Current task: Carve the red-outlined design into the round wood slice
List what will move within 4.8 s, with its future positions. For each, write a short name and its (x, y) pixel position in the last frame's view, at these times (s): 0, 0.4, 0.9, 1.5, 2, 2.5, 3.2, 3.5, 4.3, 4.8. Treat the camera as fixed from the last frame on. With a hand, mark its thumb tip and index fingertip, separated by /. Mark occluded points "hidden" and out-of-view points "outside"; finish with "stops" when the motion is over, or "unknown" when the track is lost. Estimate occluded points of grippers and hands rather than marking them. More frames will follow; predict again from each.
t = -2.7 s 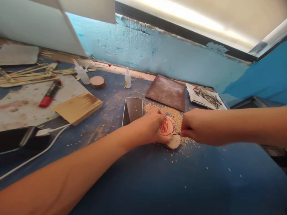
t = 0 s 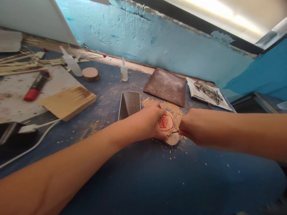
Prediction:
right hand: (193, 133)/(196, 142) (200, 140)/(190, 144) (188, 131)/(195, 139) (192, 132)/(194, 138) (187, 130)/(195, 135) (184, 130)/(193, 136) (199, 140)/(194, 144) (196, 135)/(196, 141) (198, 141)/(191, 143) (196, 134)/(197, 143)

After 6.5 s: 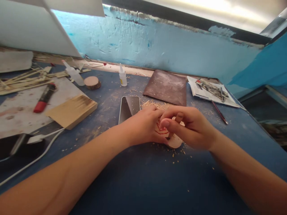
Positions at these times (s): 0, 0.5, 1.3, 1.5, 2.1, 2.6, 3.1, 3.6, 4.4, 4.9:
small carving tool: (175, 124) (179, 131) (176, 133) (176, 133) (177, 133) (179, 131) (175, 133) (177, 133) (174, 134) (173, 134)
right hand: (160, 125)/(164, 130) (221, 93)/(205, 135) (202, 105)/(197, 139) (186, 102)/(188, 132) (204, 107)/(195, 137) (203, 101)/(200, 137) (177, 100)/(180, 125) (205, 104)/(198, 135) (189, 107)/(186, 135) (195, 137)/(199, 160)

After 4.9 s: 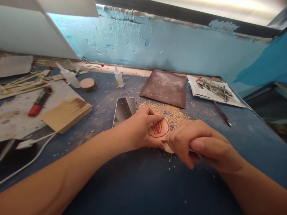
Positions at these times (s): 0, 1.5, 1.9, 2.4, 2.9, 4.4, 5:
small carving tool: (165, 141) (169, 138) (174, 135) (175, 135) (175, 135) (173, 133) (175, 132)
right hand: (188, 147)/(194, 172) (192, 106)/(193, 139) (216, 93)/(205, 133) (207, 98)/(201, 134) (205, 98)/(204, 133) (182, 91)/(187, 116) (208, 86)/(202, 125)

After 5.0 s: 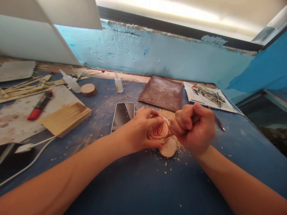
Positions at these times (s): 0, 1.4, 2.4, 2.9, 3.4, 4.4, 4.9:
left hand: (161, 148)/(166, 125) (161, 147)/(164, 129) (161, 147)/(165, 128) (161, 148)/(165, 127) (161, 148)/(165, 127) (162, 147)/(166, 121) (153, 148)/(167, 118)
right hand: (197, 96)/(194, 130) (193, 102)/(190, 137) (192, 101)/(191, 133) (193, 99)/(192, 133) (192, 100)/(191, 132) (196, 97)/(192, 131) (196, 97)/(192, 131)

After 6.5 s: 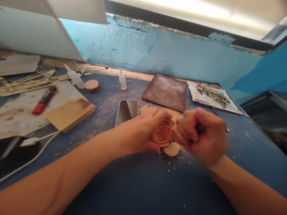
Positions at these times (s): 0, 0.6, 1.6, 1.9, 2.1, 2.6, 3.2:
wood piece with red-outlined design: (163, 133) (164, 133) (164, 132) (164, 133) (163, 132) (160, 127) (162, 124)
small carving tool: (173, 141) (174, 141) (173, 141) (176, 140) (171, 141) (177, 137) (178, 137)
left hand: (157, 150)/(172, 123) (157, 150)/(171, 122) (158, 149)/(171, 121) (160, 149)/(172, 122) (160, 149)/(171, 121) (162, 147)/(160, 122) (158, 143)/(163, 111)
right hand: (195, 106)/(202, 142) (191, 107)/(202, 140) (189, 110)/(204, 144) (192, 110)/(207, 141) (186, 109)/(195, 139) (198, 100)/(197, 130) (193, 103)/(194, 130)

